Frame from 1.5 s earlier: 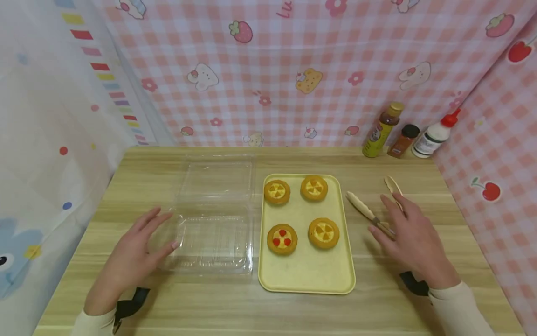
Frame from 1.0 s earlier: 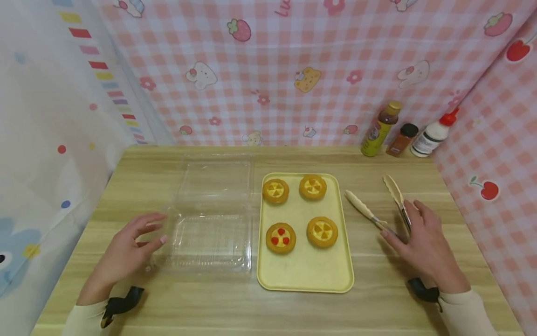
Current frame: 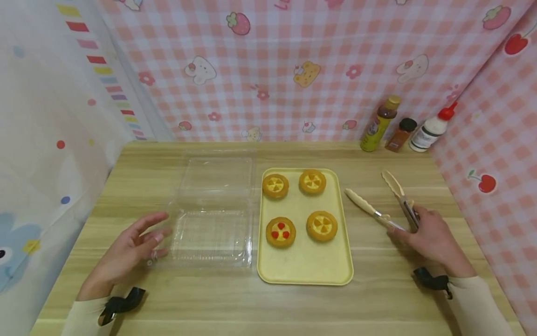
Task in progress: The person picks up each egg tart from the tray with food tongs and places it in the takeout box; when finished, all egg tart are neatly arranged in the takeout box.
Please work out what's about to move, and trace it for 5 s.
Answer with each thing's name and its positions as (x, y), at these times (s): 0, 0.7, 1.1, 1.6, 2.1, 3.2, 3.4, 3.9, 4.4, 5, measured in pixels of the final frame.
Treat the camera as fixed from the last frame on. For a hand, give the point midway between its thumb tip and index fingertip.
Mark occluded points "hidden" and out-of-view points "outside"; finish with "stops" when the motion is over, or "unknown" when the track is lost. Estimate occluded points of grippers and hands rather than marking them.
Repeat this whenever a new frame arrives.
metal food tongs with cream tips: (392, 211) (389, 207) (375, 219) (365, 230) (359, 234) (349, 220) (342, 215) (318, 207) (291, 203) (252, 208)
egg tart with yellow fruit pieces: (321, 226) (321, 226) (321, 226) (321, 226) (321, 226) (314, 213) (305, 209) (280, 204) (254, 202) (217, 212)
right hand: (392, 223) (387, 219) (377, 229) (367, 234) (365, 238) (357, 226) (349, 220) (325, 211) (298, 206) (263, 208)

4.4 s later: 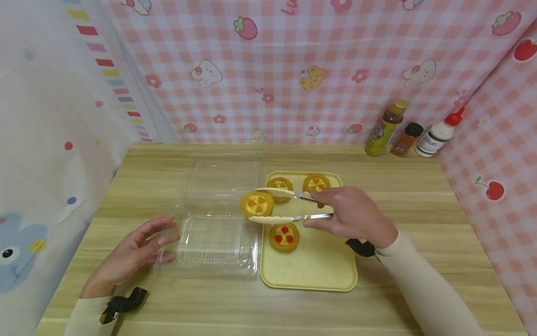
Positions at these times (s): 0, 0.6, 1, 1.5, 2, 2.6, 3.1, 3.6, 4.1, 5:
metal food tongs with cream tips: (295, 207) (257, 211) (239, 220) (223, 232) (220, 237) (221, 230) (232, 224) (262, 223) (295, 224) (319, 237)
egg tart with yellow fruit pieces: (258, 205) (221, 214) (203, 225) (189, 241) stops
right hand: (303, 210) (267, 211) (249, 217) (234, 229) (230, 234) (232, 227) (246, 220) (269, 222) (303, 223) (325, 240)

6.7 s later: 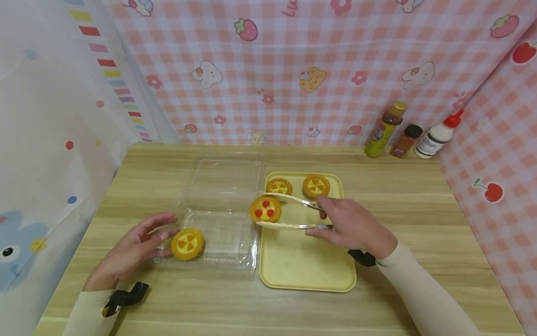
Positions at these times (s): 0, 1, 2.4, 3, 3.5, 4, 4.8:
metal food tongs with cream tips: (300, 215) (252, 213) (240, 216) (246, 208) (269, 194) (304, 190) (341, 199)
egg tart with red strawberries: (265, 210) (219, 213) (213, 221) stops
right hand: (307, 222) (262, 216) (248, 217) (254, 208) (277, 201) (308, 197) (343, 204)

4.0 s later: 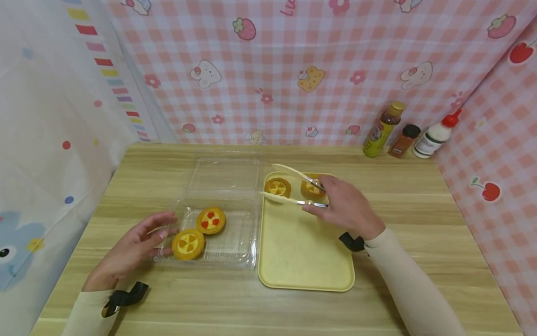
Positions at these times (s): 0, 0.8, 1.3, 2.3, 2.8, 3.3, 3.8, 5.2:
metal food tongs with cream tips: (302, 189) (340, 199) (343, 199) (343, 198) (329, 203) (307, 210) (282, 227) (255, 233)
egg tart with yellow fruit pieces: (312, 187) (312, 187) (313, 185) (312, 183) (296, 188) (270, 199) (244, 221) (224, 244)
right hand: (306, 197) (342, 204) (346, 204) (345, 207) (332, 208) (312, 218) (290, 233) (265, 233)

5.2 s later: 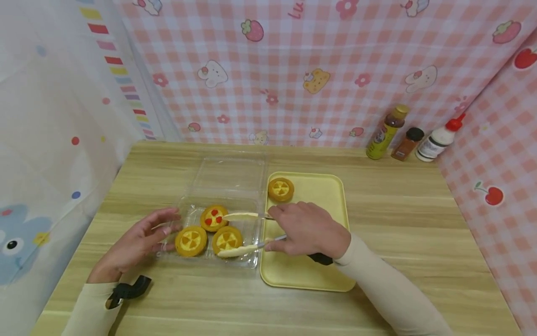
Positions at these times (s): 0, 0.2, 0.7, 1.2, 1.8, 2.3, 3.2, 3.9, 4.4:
metal food tongs with cream tips: (258, 231) (259, 230) (265, 221) (282, 200) (303, 194) (308, 198) (317, 193) (305, 196) (288, 204)
egg tart with yellow fruit pieces: (281, 189) (281, 189) (281, 189) (281, 189) (281, 189) (281, 189) (287, 181) (272, 185) (252, 196)
right hand: (268, 232) (270, 231) (275, 224) (289, 206) (308, 200) (313, 204) (321, 200) (311, 204) (294, 212)

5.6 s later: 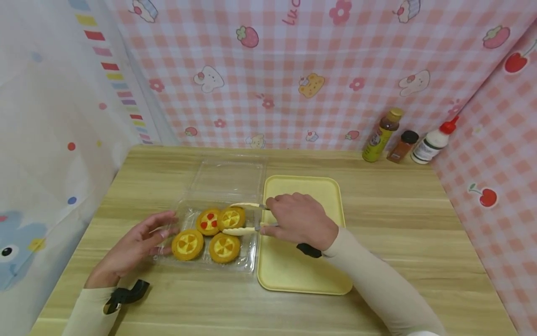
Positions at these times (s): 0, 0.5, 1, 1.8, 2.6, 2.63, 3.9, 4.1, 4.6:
metal food tongs with cream tips: (258, 217) (261, 217) (265, 211) (296, 190) (346, 198) (349, 199) (386, 215) stops
right hand: (268, 222) (271, 221) (273, 214) (301, 199) (346, 207) (348, 207) (383, 223) (381, 224) (385, 213)

